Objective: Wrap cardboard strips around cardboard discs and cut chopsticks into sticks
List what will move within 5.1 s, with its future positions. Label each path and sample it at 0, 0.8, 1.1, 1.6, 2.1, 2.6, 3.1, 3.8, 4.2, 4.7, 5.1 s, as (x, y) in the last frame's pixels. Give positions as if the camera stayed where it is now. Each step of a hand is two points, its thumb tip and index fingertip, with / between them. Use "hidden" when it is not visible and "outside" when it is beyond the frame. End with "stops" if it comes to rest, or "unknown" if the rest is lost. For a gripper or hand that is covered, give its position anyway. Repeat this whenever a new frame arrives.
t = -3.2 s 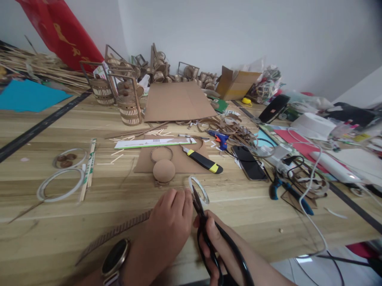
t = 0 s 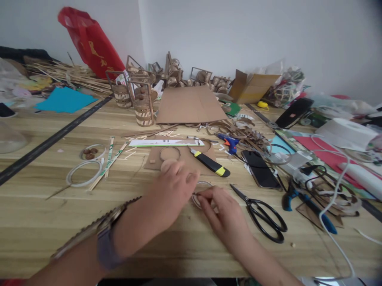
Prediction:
black scissors: (249, 203) (249, 201) (251, 197) (193, 185) (189, 189) (186, 192) (185, 192) (185, 192) (184, 192) (186, 188) (183, 192)
cardboard strip with white tape: (116, 211) (172, 150) (161, 153) (144, 138) (142, 136) (139, 136) (140, 136) (143, 139) (144, 140) (154, 134) (142, 135)
left hand: (188, 186)/(200, 176) (188, 197)/(192, 175) (183, 190)/(179, 174) (174, 176)/(168, 155) (173, 177)/(165, 153) (173, 178)/(165, 154) (173, 178)/(166, 154) (172, 180)/(166, 154) (171, 181)/(166, 154) (168, 174)/(160, 155) (169, 171)/(165, 187)
right hand: (200, 195)/(199, 203) (248, 208)/(242, 204) (260, 209)/(255, 195) (188, 192)/(185, 189) unknown

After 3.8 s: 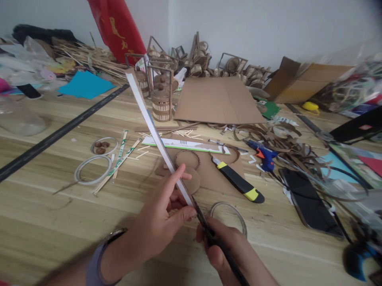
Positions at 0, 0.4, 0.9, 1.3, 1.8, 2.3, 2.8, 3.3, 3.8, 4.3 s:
cardboard strip with white tape: (159, 144) (160, 146) (173, 140) (158, 139) (166, 146) (170, 155) (173, 156) (172, 157) stops
left hand: (191, 206)/(186, 167) (190, 207)/(186, 167) (187, 198)/(178, 169) (188, 193)/(181, 212) (193, 202)/(186, 220) (198, 215)/(194, 219) (189, 198)/(186, 229) (190, 198)/(185, 213) stops
right hand: (209, 250)/(197, 246) (207, 248)/(197, 248) (211, 240)/(200, 244) (203, 251)/(196, 249) (208, 259)/(194, 243) (207, 251)/(194, 244) (205, 260)/(195, 246) (205, 255)/(194, 249) (203, 255)/(195, 251) (203, 256)/(197, 254)

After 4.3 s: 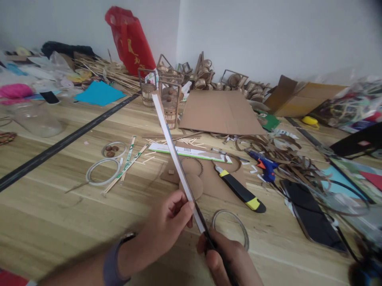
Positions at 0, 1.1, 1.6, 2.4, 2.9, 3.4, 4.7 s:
cardboard strip with white tape: (177, 164) (184, 175) (181, 175) (183, 181) (185, 186) (185, 183) (189, 194)
left hand: (195, 202)/(191, 216) (204, 211)/(196, 226) (193, 199)/(189, 211) (198, 204)/(192, 218) (200, 207)/(194, 221) (200, 210)/(196, 222) (195, 201)/(187, 217)
right hand: (207, 255)/(200, 259) (208, 253)/(194, 249) (206, 256)/(191, 233) (198, 244)/(195, 224) (209, 260)/(194, 223) (208, 257)/(193, 238) (200, 242)/(192, 241)

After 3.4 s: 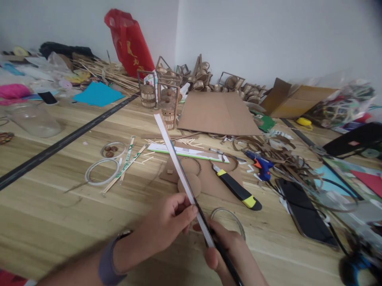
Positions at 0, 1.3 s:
cardboard strip with white tape: (184, 182) (188, 192)
left hand: (198, 208)/(194, 219) (193, 199)/(186, 214)
right hand: (206, 251)/(191, 235) (199, 239)/(190, 238)

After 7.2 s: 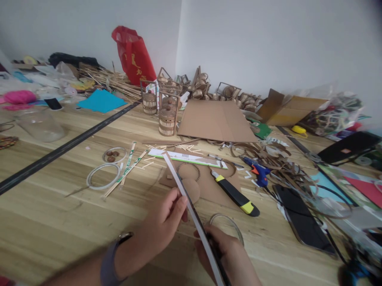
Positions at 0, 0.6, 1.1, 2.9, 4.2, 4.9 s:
black scissors: (211, 241) (210, 240) hidden (209, 244) (217, 249) (210, 244)
cardboard strip with white tape: (195, 218) (196, 220) (196, 222) (194, 223) (204, 232) (200, 234)
left hand: (187, 196)/(185, 213) (190, 203)/(187, 218) (192, 207)/(189, 223) (188, 205)/(186, 216) (208, 268)/(212, 263) (190, 207)/(182, 227)

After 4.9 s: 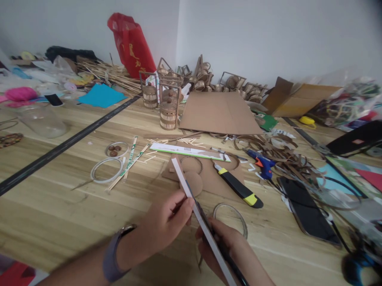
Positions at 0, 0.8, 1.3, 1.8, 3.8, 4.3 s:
cardboard strip with white tape: (203, 225) (204, 223) (206, 228) (208, 232) (206, 233) (203, 232)
left hand: (193, 199)/(185, 219) (195, 204)/(189, 225) (197, 209)/(190, 227) (202, 213)/(196, 231) (201, 209)/(195, 224) (191, 199)/(188, 211)
right hand: (200, 246)/(196, 242) (204, 241)/(200, 242) (205, 237)/(198, 241) (206, 235)/(200, 236) unknown

